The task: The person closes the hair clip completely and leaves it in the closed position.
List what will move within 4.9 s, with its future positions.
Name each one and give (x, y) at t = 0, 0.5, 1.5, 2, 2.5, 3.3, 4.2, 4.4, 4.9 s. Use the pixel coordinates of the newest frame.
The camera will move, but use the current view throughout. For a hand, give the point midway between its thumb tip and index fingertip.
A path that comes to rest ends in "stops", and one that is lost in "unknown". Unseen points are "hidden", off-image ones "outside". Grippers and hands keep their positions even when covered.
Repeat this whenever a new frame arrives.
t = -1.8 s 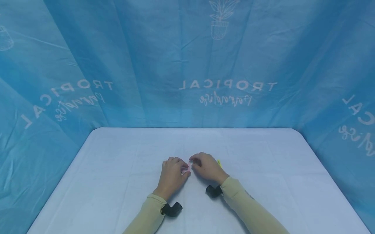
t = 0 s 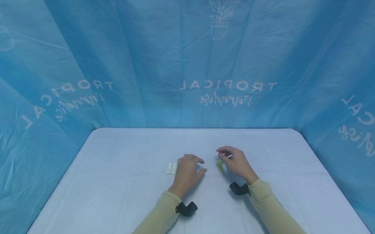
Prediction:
yellow hair clip: (220, 166) (220, 166) (220, 166) (219, 166) (218, 166) (215, 162) (212, 161) stops
left hand: (206, 167) (214, 167) (218, 167) (219, 167) (219, 167) (215, 164) (210, 162) (209, 161) (208, 160)
right hand: (219, 153) (221, 154) (222, 158) (221, 159) (219, 161) (220, 159) (218, 159) stops

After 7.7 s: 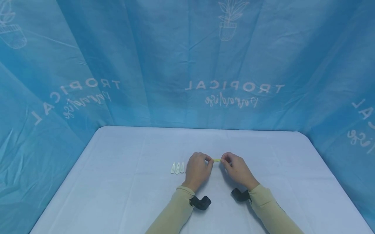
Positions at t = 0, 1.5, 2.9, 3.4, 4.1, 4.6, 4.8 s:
left hand: (213, 161) (212, 160) (213, 160) (215, 162) (218, 166) stops

